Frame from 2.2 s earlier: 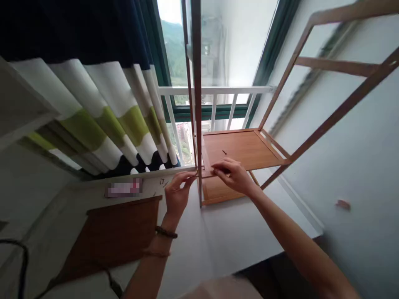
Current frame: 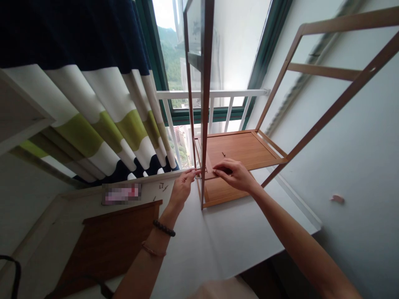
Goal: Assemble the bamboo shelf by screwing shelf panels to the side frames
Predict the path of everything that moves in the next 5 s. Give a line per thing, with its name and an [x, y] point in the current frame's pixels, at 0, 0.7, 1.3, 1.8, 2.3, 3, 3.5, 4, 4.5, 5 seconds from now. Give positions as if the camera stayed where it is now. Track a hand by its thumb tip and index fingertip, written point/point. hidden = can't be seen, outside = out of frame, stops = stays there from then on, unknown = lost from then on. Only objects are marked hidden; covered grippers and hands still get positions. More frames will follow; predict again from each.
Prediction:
small metal hex key: [198, 175] [197, 185] [195, 173] [196, 177] [194, 187] [195, 173] [196, 180] [196, 183] [197, 179] [195, 187]
left hand: [195, 171]/[201, 171] [185, 191]/[205, 192] [193, 165]/[200, 176] [181, 175]/[200, 172] [192, 190]/[205, 193] [194, 166]/[197, 171] [184, 182]/[197, 179] [185, 184]/[200, 188] [184, 176]/[202, 172] [180, 184]/[202, 190]
right hand: [216, 172]/[214, 171] [216, 173]/[214, 172] [216, 174]/[213, 172] [216, 174]/[214, 173] [215, 170]/[213, 173] [214, 164]/[213, 166] stops

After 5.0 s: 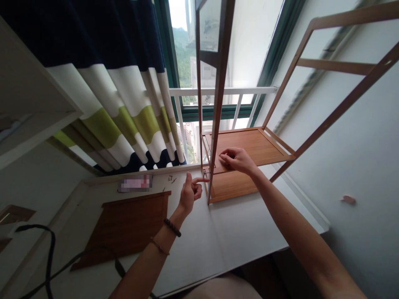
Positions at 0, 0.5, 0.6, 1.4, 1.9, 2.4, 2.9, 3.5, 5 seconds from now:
small metal hex key: [204, 177] [205, 167] [205, 169] [206, 166] [206, 169] stops
left hand: [190, 173]/[209, 181] [194, 160]/[211, 161] [192, 165]/[211, 167] [206, 161]/[209, 160] [199, 169]/[208, 174] [210, 171]/[209, 169] [204, 170]/[208, 169] [207, 177]/[207, 173] [198, 173]/[205, 172]
right hand: [222, 156]/[221, 159] [222, 156]/[220, 159] [222, 156]/[221, 159] [230, 144]/[228, 140] [232, 139]/[233, 136] [230, 143]/[233, 138] stops

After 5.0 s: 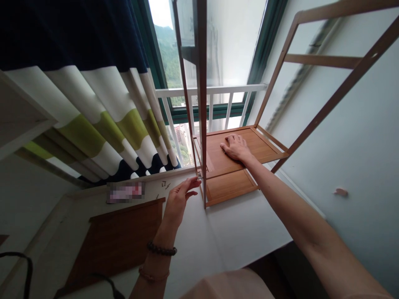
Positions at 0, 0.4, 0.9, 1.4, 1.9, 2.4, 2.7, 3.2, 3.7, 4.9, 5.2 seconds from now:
small metal hex key: [199, 178] [199, 175] [202, 176] [202, 188] [200, 184] [197, 175] [199, 180] [199, 176] [200, 179] [199, 181] [198, 175]
left hand: [191, 179]/[198, 177] [196, 173]/[196, 165] [199, 183]/[199, 173] [197, 188]/[204, 183] [193, 182]/[205, 188] [188, 164]/[200, 167] [183, 175]/[202, 175] [185, 174]/[200, 179] [180, 179]/[202, 180] [180, 177]/[203, 185] [184, 165]/[201, 174]

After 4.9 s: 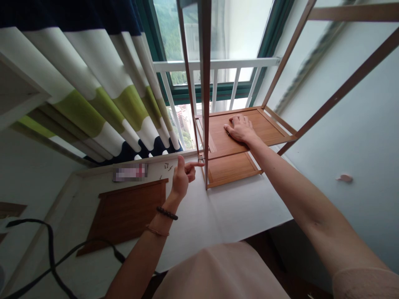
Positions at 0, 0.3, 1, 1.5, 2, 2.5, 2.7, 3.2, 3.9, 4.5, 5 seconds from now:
left hand: [180, 156]/[204, 166] [184, 144]/[202, 155] [184, 158]/[202, 167] [191, 156]/[196, 167] [193, 147]/[203, 156] [185, 162]/[205, 171] [187, 161]/[203, 165] [183, 156]/[204, 158] [185, 151]/[204, 149] [182, 153]/[203, 155] [182, 166]/[206, 169]

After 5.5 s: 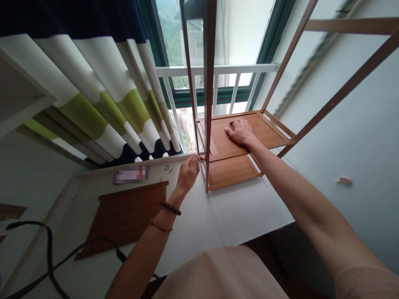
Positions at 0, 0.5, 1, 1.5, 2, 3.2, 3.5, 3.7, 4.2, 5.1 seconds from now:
left hand: [197, 154]/[203, 161] [197, 150]/[203, 154] [199, 148]/[206, 150] [201, 148]/[206, 148] [200, 148]/[206, 148] [200, 157]/[198, 151] [200, 157]/[200, 152] [200, 157]/[201, 153] [199, 158]/[201, 154] [199, 154]/[199, 149]
right hand: [227, 127]/[230, 123] [318, 123]/[315, 116] [313, 128]/[280, 131] [310, 131]/[287, 129] [300, 136]/[287, 136] [223, 137]/[227, 125] [224, 135]/[229, 125] [223, 136]/[229, 125] [223, 136]/[229, 125] [219, 125]/[221, 129]

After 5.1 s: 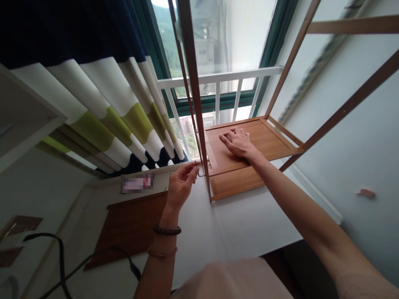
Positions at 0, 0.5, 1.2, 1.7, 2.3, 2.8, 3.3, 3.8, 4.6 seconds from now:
small metal hex key: [199, 170] [200, 175] [198, 172] [202, 178] [199, 171] [200, 180] [199, 170] [200, 179] [200, 176]
left hand: [198, 170]/[199, 163] [183, 172]/[203, 173] [190, 165]/[204, 174] [184, 186]/[203, 177] [187, 165]/[204, 167] [185, 186]/[206, 189] [183, 166]/[203, 162] [187, 180]/[204, 183] [187, 177]/[203, 179]

